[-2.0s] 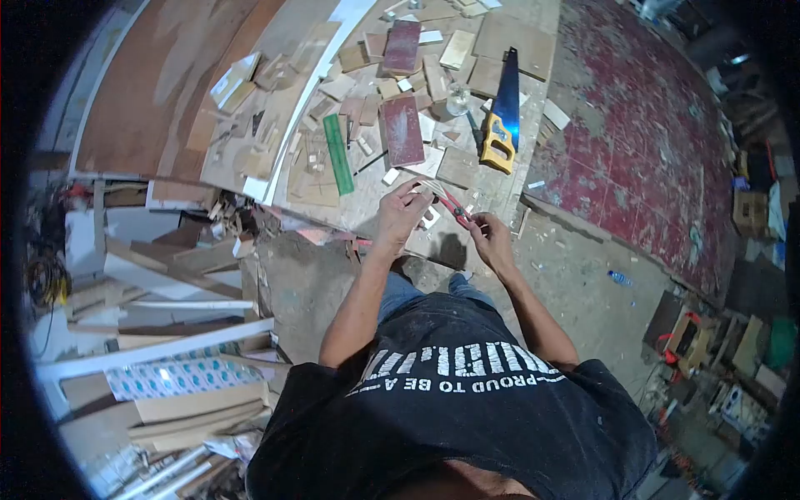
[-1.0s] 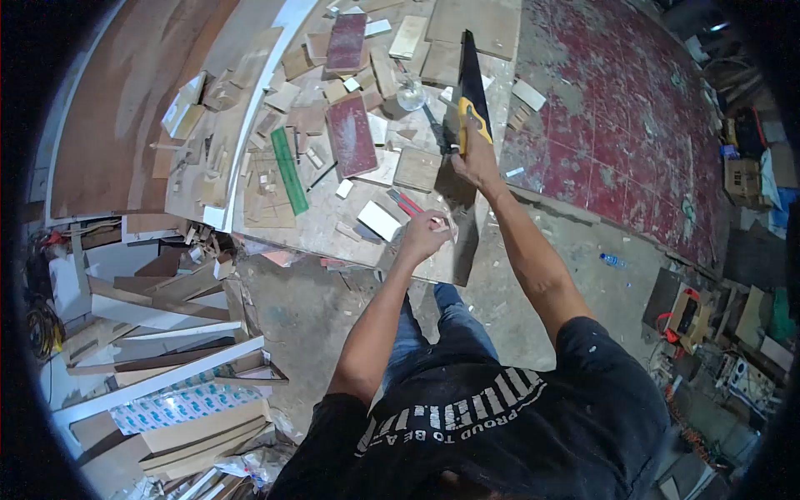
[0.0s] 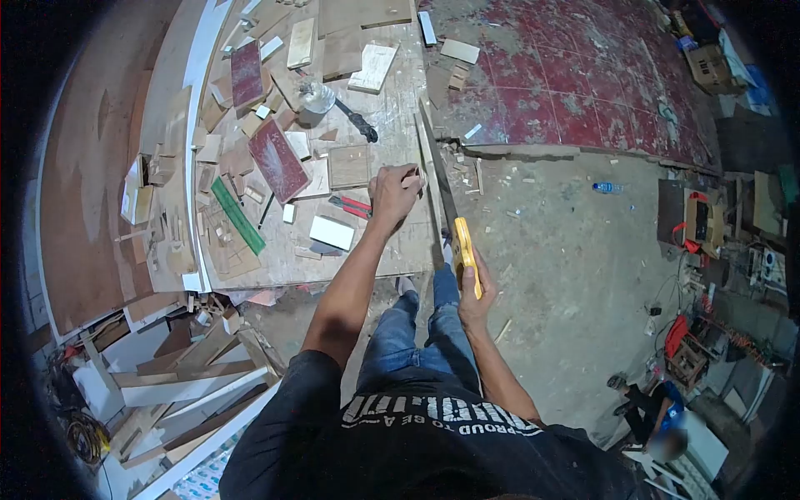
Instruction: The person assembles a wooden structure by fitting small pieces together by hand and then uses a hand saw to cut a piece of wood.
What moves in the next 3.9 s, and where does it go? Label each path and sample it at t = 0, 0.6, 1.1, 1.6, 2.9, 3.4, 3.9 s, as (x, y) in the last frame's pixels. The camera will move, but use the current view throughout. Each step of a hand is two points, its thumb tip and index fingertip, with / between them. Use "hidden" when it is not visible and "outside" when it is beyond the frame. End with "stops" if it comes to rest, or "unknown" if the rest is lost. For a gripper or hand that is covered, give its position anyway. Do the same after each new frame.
hand saw with yellow handle: (449, 206) (421, 246) (423, 247) (423, 255) (416, 282) (413, 265) (412, 255)
right hand: (467, 266)/(472, 246) (438, 280)/(448, 261) (438, 283)/(450, 263) (439, 289)/(448, 270) (434, 312)/(443, 291) (431, 294)/(438, 275) (429, 280)/(439, 259)

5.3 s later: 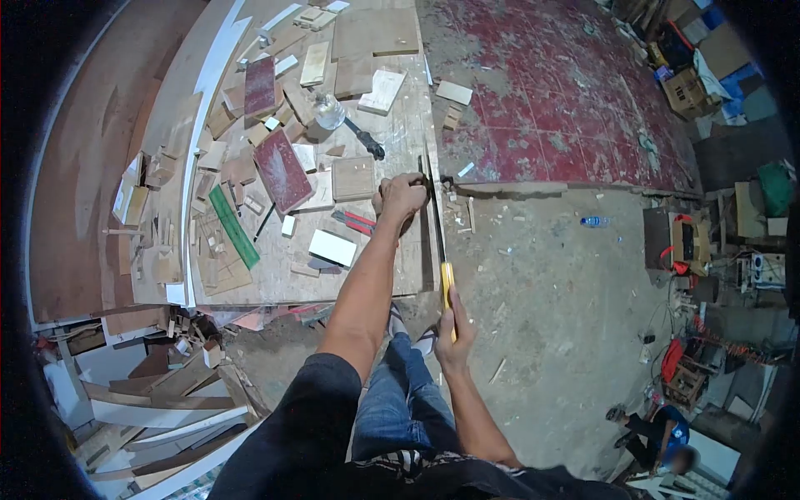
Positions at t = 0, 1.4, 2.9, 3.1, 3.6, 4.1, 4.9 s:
hand saw with yellow handle: (442, 247) (442, 226) (440, 229) (443, 241) (444, 240) (444, 246) (447, 254)
right hand: (448, 308)/(452, 286) (450, 284)/(452, 263) (443, 293)/(449, 270) (441, 303)/(454, 277) (445, 299)/(455, 273) (448, 302)/(451, 283) (454, 308)/(461, 287)

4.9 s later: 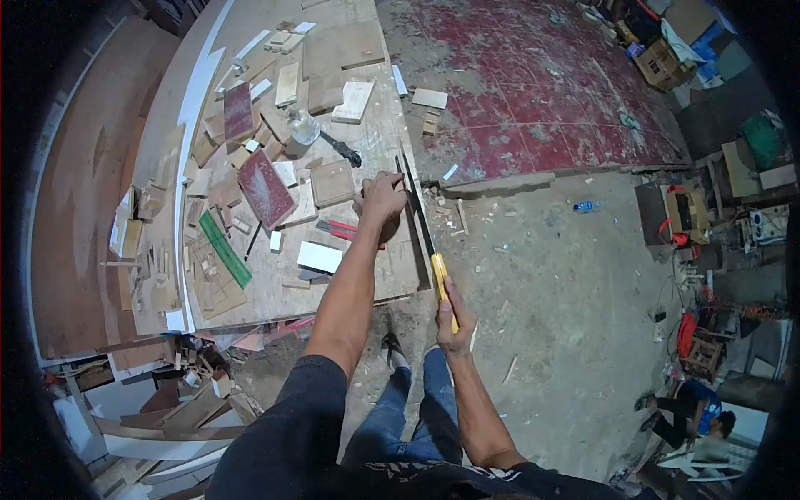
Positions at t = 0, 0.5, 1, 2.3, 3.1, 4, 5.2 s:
hand saw with yellow handle: (431, 247) (431, 239) (430, 249) (427, 252) (427, 265) (429, 267) (430, 260)
left hand: (400, 192)/(402, 180) (391, 196)/(392, 180) (407, 206)/(404, 189) stops
right hand: (445, 302)/(450, 279) (450, 302)/(457, 278) (442, 304)/(446, 281) (434, 310)/(440, 286) (438, 324)/(446, 299) (437, 317)/(440, 294) (438, 318)/(441, 294)

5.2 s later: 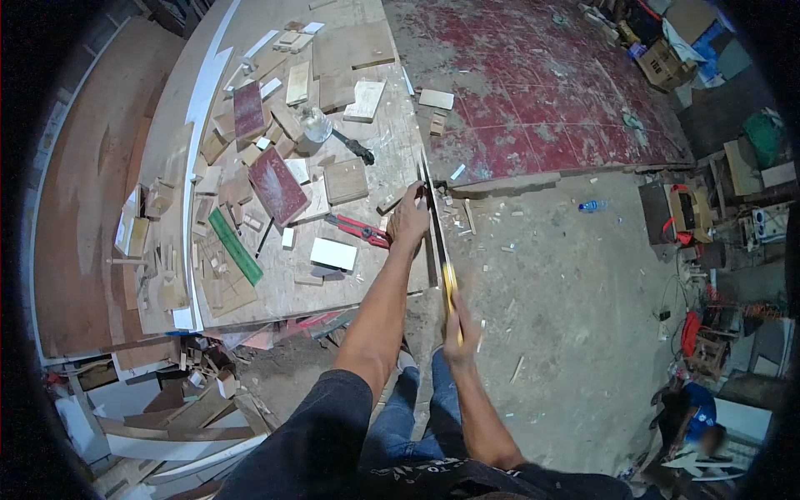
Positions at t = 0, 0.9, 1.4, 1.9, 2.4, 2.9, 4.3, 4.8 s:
hand saw with yellow handle: (445, 255) (444, 249) (448, 269) (438, 223) (447, 249) (446, 275) (444, 219) (451, 264)
right hand: (453, 313)/(456, 289) (452, 308)/(455, 286) (457, 320)/(458, 297) (448, 277)/(450, 254) (455, 308)/(457, 286) (453, 312)/(457, 289) (456, 274)/(456, 254) (461, 317)/(462, 297)

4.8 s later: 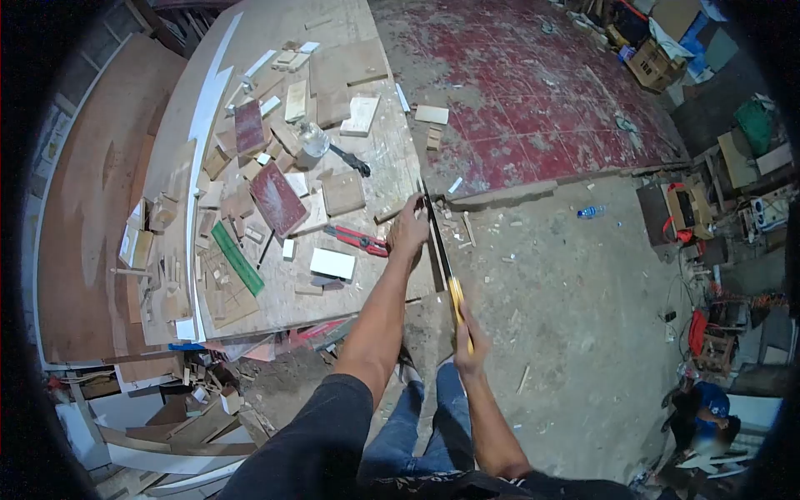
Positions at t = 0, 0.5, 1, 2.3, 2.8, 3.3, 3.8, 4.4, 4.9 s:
hand saw with yellow handle: (448, 269) (442, 250) (451, 251) (447, 286) (460, 214) (436, 213) (437, 214) stops
right hand: (460, 320)/(459, 301) (456, 306)/(457, 285) (459, 307)/(461, 286) (459, 341)/(465, 317) (476, 266)/(478, 245) (451, 261)/(454, 238) (450, 260)/(455, 236) (453, 266)/(456, 241) (456, 264)/(459, 240)

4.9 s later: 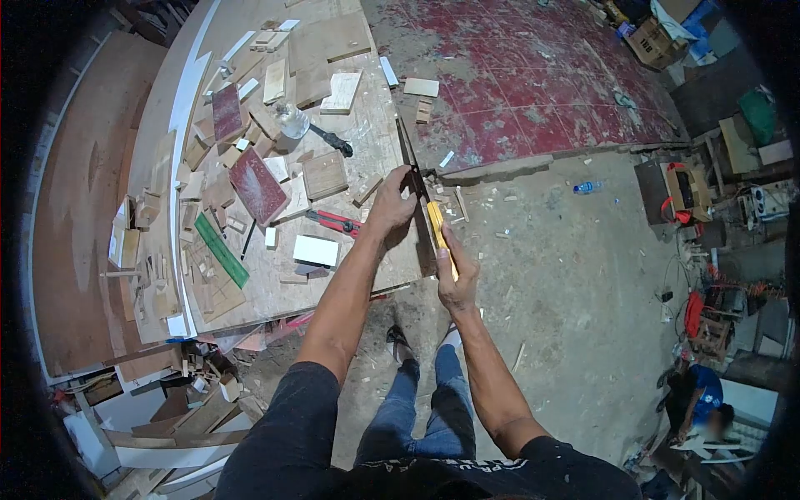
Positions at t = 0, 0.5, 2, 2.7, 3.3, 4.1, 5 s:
hand saw with yellow handle: (428, 200) (427, 210) (436, 253) (437, 232) (441, 246) (429, 206) (431, 208)
right hand: (444, 251)/(446, 224) (440, 263)/(444, 237) (452, 306)/(454, 283) (453, 282)/(452, 259) (457, 295)/(458, 272) (450, 259)/(450, 235) (453, 270)/(453, 246)

